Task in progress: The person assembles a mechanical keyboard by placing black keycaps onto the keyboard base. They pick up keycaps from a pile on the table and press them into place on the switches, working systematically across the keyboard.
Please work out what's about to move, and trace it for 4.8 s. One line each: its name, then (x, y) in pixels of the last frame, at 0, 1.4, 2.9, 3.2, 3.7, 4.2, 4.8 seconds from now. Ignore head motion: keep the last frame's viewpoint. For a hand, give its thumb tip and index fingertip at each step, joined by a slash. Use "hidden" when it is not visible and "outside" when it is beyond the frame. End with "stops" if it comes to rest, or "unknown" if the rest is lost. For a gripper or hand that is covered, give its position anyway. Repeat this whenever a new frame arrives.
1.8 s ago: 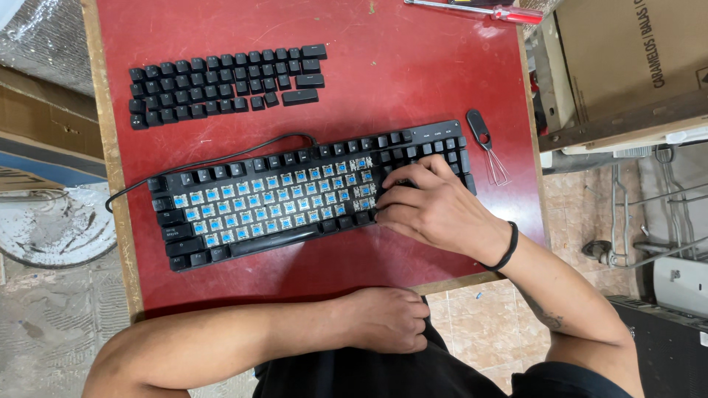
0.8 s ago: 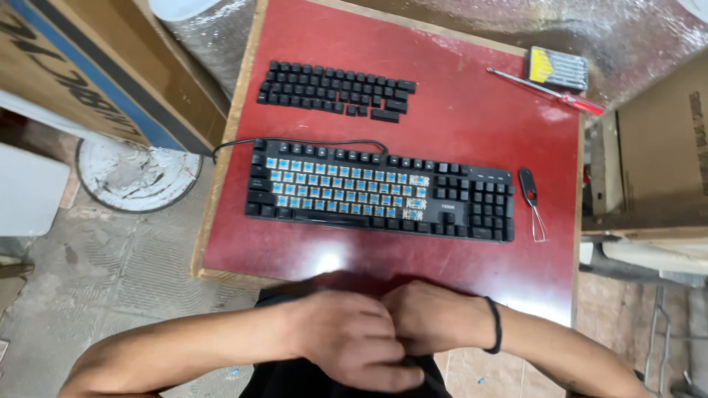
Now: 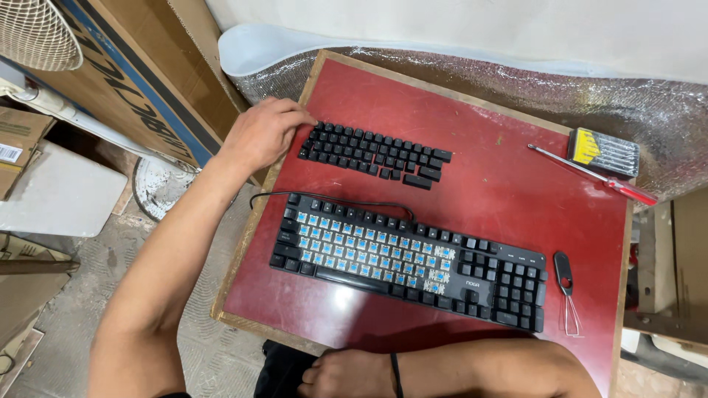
black keycap: (319, 125) (300, 214) stops
black keycap: (329, 127) (329, 127) (327, 124) (324, 120) (318, 139) (314, 219) (315, 219)
left hand: (300, 120)/(315, 122) (301, 220)/(296, 217) (316, 124)/(327, 119) (321, 126)/(327, 108) (316, 144)/(317, 134) (316, 225)/(314, 219) (303, 223)/(308, 220)

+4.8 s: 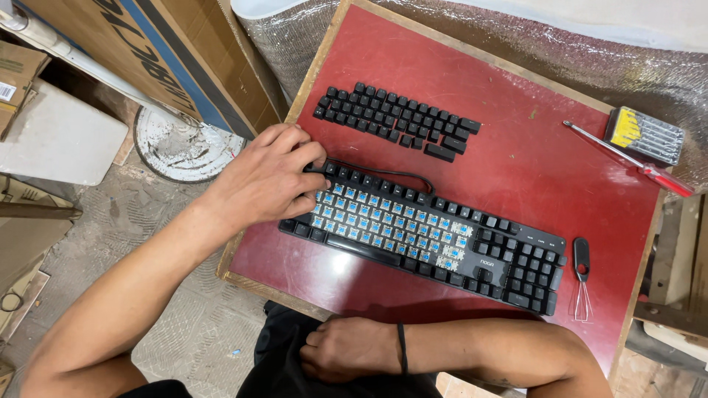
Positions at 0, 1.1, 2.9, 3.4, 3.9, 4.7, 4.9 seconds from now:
black keycap: (360, 87) (360, 87) (350, 86) (340, 186) stops
left hand: (312, 190)/(317, 186) (309, 179)/(325, 182) (345, 90)/(350, 82) (341, 190)/(338, 184) (341, 194)/(338, 188) (332, 195)/(335, 186) (337, 187)/(332, 183)
right hand: (301, 366)/(317, 358) (301, 366)/(318, 357) (318, 359)/(320, 358) (304, 364)/(319, 356) stops

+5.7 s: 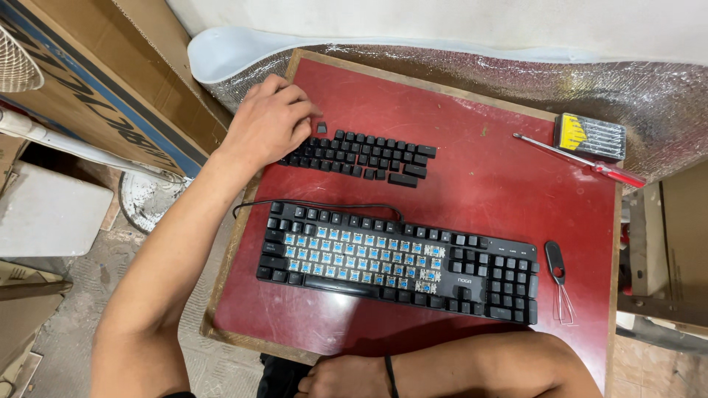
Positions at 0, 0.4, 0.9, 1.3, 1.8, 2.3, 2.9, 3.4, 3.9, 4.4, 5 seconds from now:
black keycap: (322, 128) (319, 127) (322, 120) (325, 216) (322, 228) stops
black keycap: (340, 135) (340, 135) (340, 135) (340, 135) (340, 135) (340, 135) (340, 135) (341, 134) (330, 125) (332, 155) (336, 231)
left hand: (309, 120)/(317, 113) (322, 120)/(319, 112) (324, 127)/(323, 115) (324, 221)/(317, 206) (325, 235)/(318, 231) (319, 247)/(319, 233) (329, 253)/(316, 232) (329, 147)/(338, 142) (324, 123)/(329, 112) (332, 163)/(332, 152) (336, 239)/(329, 235)

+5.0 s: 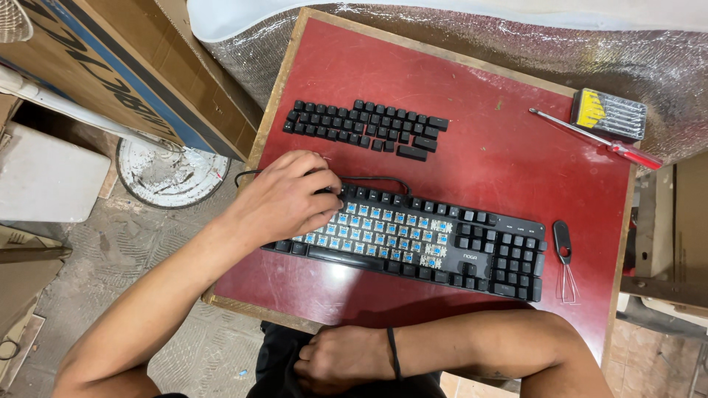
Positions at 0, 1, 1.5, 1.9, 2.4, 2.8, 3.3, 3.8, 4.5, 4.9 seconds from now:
black keycap: (358, 104) (358, 104) (347, 96) (349, 88) (352, 208) stops
black keycap: (370, 106) (370, 106) (370, 106) (370, 106) (370, 106) (370, 106) (370, 106) (370, 106) (369, 107) (356, 98)
left hand: (339, 211)/(332, 207) (340, 137)/(349, 128) (341, 94)/(344, 88) (345, 98)/(347, 87) (355, 212)/(347, 209) (350, 209)/(343, 208) (350, 222)/(349, 207) (351, 220)/(348, 204) (355, 106)/(371, 103) (354, 94)/(357, 93)
right hand: (298, 380)/(314, 372) (296, 380)/(314, 371) (309, 366)/(309, 369) (308, 367)/(311, 369) (301, 382)/(315, 373) (300, 380)/(312, 371) (298, 383)/(312, 371) (300, 382)/(312, 372) (311, 366)/(312, 372) (309, 372)/(310, 373)

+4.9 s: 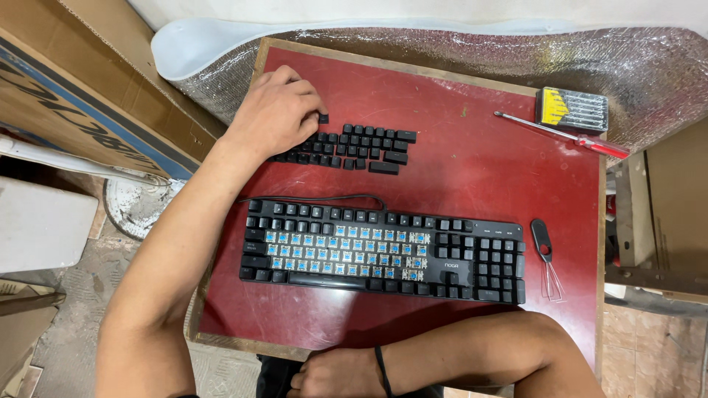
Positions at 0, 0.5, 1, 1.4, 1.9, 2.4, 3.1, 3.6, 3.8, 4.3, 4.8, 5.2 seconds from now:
black keycap: (323, 118) (332, 125) (345, 225) (342, 228) stops
black keycap: (347, 128) (347, 128) (347, 128) (347, 128) (347, 128) (347, 128) (347, 128) (343, 124) (336, 117) (340, 125) (355, 228) (354, 230)
left hand: (319, 116)/(322, 114) (331, 134)/(329, 123) (346, 231)/(340, 224) (344, 230)/(329, 233) (338, 247)/(336, 227) (342, 262)/(334, 227) (343, 189)/(344, 161) (333, 125)/(338, 118) (331, 118)/(330, 110) (339, 137)/(337, 122) (359, 228)/(351, 224) (357, 237)/(344, 234)
right hand: outside (303, 395)/(304, 396) outside outside/(309, 397) outside/(307, 397) outside/(307, 397) outside (306, 392)/(306, 396) (304, 394)/(304, 397) (303, 391)/(306, 395) outside/(308, 397) outside

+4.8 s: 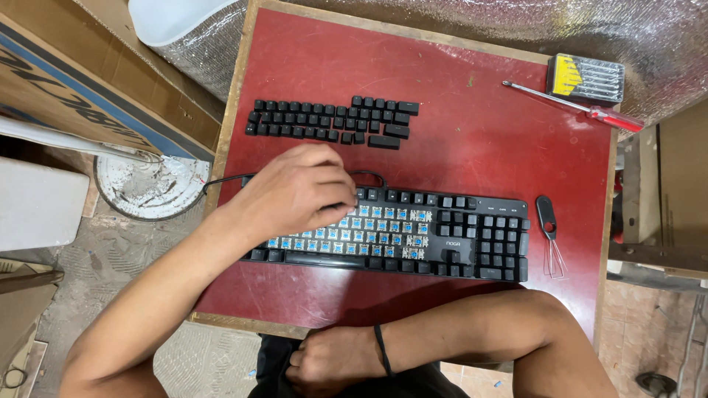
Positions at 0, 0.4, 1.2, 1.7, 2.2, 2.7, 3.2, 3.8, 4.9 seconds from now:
black keycap: (356, 101) (356, 101) (356, 101) (356, 101) (358, 101) (349, 89) (363, 122) (367, 208) (366, 211)
left hand: (357, 207)/(349, 203) (354, 216)/(341, 214) (353, 245)/(350, 210) (354, 245)/(348, 210) (336, 102)/(353, 100) (348, 94)/(342, 83) (361, 131)/(356, 119) (371, 214)/(356, 213) (364, 259)/(366, 211)
right hand: (294, 386)/(307, 375) (295, 385)/(306, 375) (294, 385)/(305, 374) (295, 382)/(304, 375) (292, 388)/(305, 376) (301, 368)/(302, 373) (301, 365)/(302, 371) (294, 384)/(303, 374) (295, 384)/(305, 374)

